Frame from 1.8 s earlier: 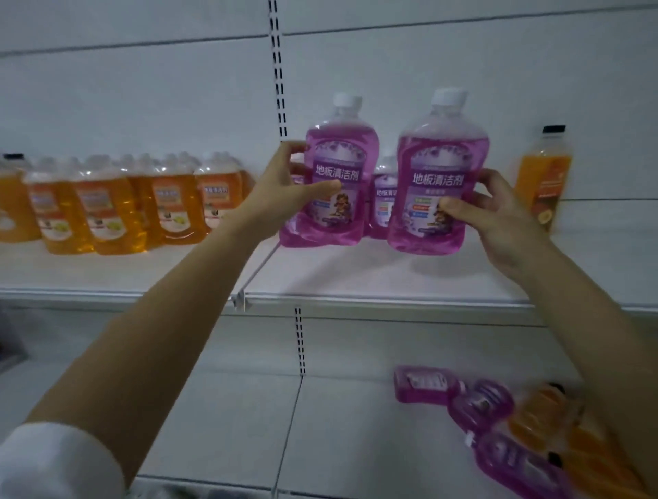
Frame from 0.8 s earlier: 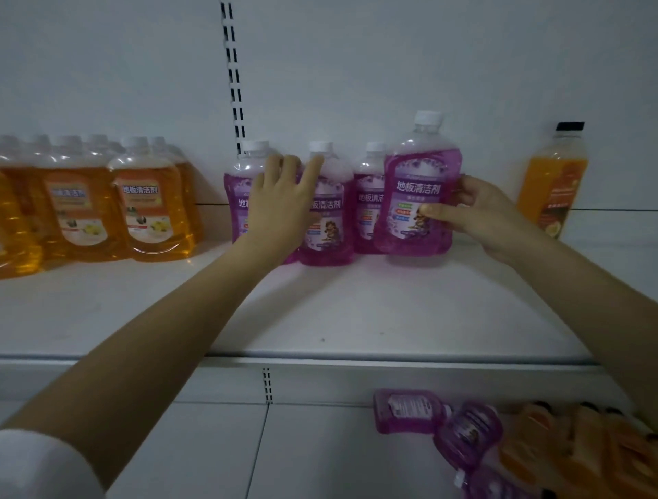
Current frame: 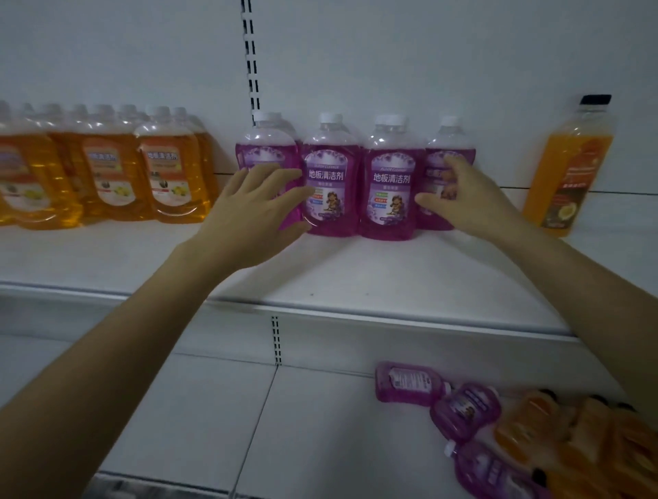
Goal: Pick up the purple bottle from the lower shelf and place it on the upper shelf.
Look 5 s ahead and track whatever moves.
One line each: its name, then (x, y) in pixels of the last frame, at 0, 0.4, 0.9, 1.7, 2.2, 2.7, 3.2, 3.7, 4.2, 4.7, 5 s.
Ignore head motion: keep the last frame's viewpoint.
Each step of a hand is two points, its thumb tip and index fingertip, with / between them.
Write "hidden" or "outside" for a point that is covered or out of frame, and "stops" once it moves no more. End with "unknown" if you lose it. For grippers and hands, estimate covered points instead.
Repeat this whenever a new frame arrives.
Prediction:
purple floor cleaner bottle: (493, 475) (493, 475) (493, 475) (493, 475) (497, 492) outside outside (567, 496) (509, 491) outside (488, 412)
purple floor cleaner bottle: (466, 409) (466, 409) (466, 409) (466, 409) (466, 409) (471, 412) (453, 454) (439, 436) (342, 438) outside (143, 287)
left hand: (309, 223)/(311, 182) (300, 309)/(290, 264) outside/(265, 481) (369, 473)/(368, 450) (418, 423)/(414, 408) (460, 404)/(463, 389) (466, 468)/(453, 450) (462, 473)/(423, 425) (368, 487)/(326, 425) outside (195, 418)/(136, 271)
right hand: (412, 194)/(425, 162) (448, 299)/(455, 249) outside outside outside/(484, 446) outside/(539, 488) outside outside/(562, 476) outside/(501, 464) outside outside/(477, 377)

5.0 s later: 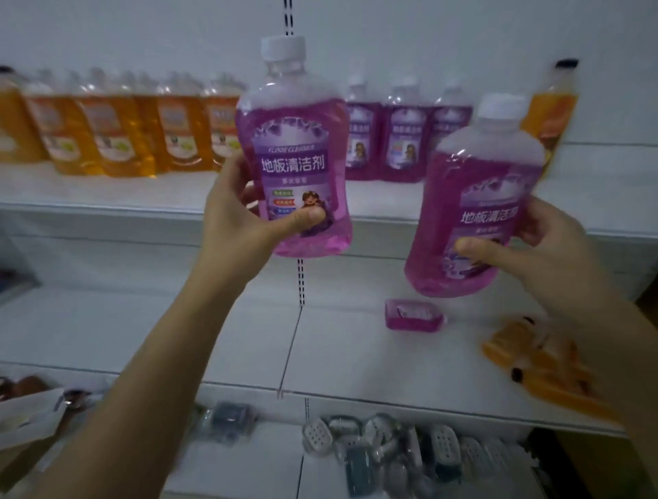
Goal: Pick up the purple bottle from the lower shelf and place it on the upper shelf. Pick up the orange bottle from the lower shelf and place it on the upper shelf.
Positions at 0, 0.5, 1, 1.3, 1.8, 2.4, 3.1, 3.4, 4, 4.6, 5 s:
purple floor cleaner bottle: (475, 204) (470, 113) (454, 135) stops
purple floor cleaner bottle: (295, 159) (348, 105) (336, 109) (309, 122) (301, 131) stops
purple floor cleaner bottle: (414, 315) (414, 315) (414, 315) (414, 315) (414, 315) (414, 315) (414, 315) (414, 315) (417, 314) (409, 329) (398, 353)
left hand: (330, 220)/(277, 160) (364, 132)/(335, 102) (351, 134)/(327, 106) (323, 145)/(304, 120) (312, 155)/(300, 130) (289, 145)/(273, 99) (361, 408)/(362, 389) (379, 420)/(379, 400) (414, 314)/(415, 305) (423, 321)/(411, 300) (424, 339)/(418, 335)
right hand: (465, 249)/(470, 205) (451, 130)/(462, 109) (439, 146)/(447, 133) (444, 148)/(500, 106) (355, 190)/(359, 171) (366, 217)/(373, 195) (470, 474)/(463, 453) outside/(502, 495) (495, 408)/(489, 390) (506, 360)/(504, 353) (500, 325)/(518, 333)

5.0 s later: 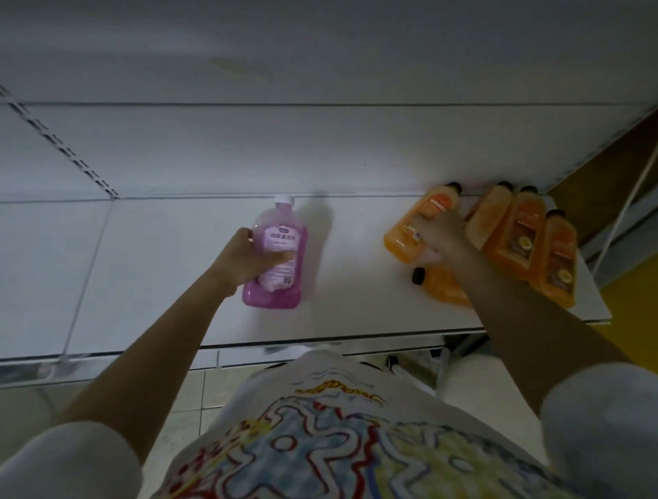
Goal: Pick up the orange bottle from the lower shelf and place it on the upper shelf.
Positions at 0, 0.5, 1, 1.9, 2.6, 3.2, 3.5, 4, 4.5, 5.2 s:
purple floor cleaner bottle: (276, 256) (261, 240) (252, 244) (183, 342) hidden hidden hidden hidden hidden hidden
orange bottle with black cap: (422, 222) (408, 230) (365, 233) (408, 339) hidden hidden hidden hidden hidden hidden
left hand: (290, 255)/(284, 247) (275, 245)/(252, 221) (265, 251)/(243, 228) (187, 407)/(155, 350) unknown
right hand: (411, 212)/(437, 216) (388, 234)/(431, 223) (362, 235)/(372, 235) (411, 392)/(406, 341) unknown

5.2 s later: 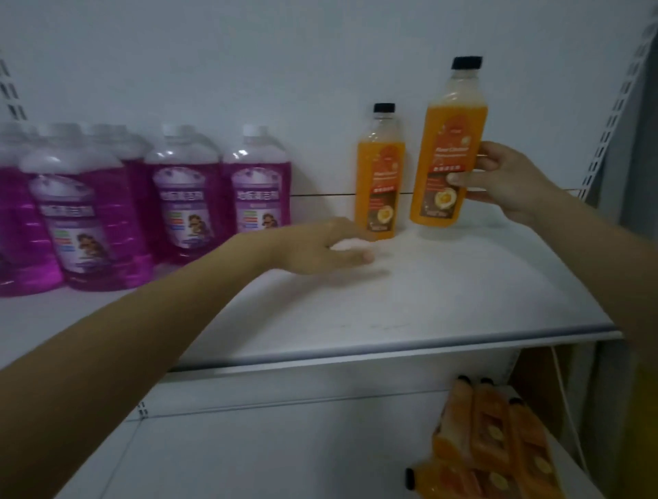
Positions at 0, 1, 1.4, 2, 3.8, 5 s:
orange bottle with black cap: (449, 147) (422, 174) stops
orange bottle with black cap: (453, 420) (453, 420) (453, 420) (453, 420) (407, 448) outside
orange bottle with black cap: (468, 484) (468, 484) (468, 484) (468, 484) (475, 479) outside
left hand: (371, 256)/(381, 235) (355, 251)/(352, 227) (362, 410)/(366, 361) outside (409, 466)/(378, 437) outside
right hand: (445, 180)/(451, 150) (446, 210)/(456, 166) (487, 369)/(468, 315) outside outside/(475, 456) outside

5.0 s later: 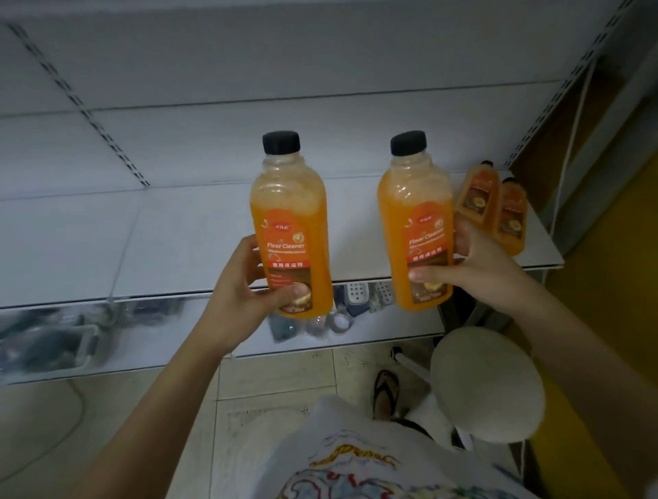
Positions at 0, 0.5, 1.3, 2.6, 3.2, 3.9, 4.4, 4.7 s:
orange bottle with black cap: (292, 231) hidden outside outside outside stops
orange bottle with black cap: (416, 226) hidden outside outside stops
right hand: (410, 277)/(413, 220) (616, 6)/outside outside outside outside (505, 263)/(508, 244) (538, 248)/(539, 235) (524, 219)/(525, 212)

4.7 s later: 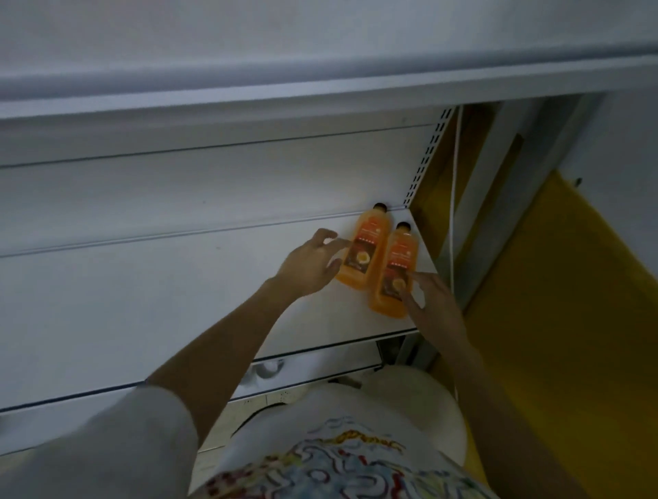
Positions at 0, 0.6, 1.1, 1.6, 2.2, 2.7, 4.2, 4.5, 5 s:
orange bottle with black cap: (364, 248) (354, 263) (278, 278) outside hidden hidden outside outside outside
orange bottle with black cap: (395, 271) (393, 276) (382, 263) (230, 333) hidden hidden outside outside outside
left hand: (340, 258)/(348, 240) (364, 279)/(350, 276) (286, 314)/(266, 281) outside unknown
right hand: (399, 285)/(406, 273) (383, 289)/(392, 291) (374, 300)/(385, 271) (223, 402)/(243, 329) unknown

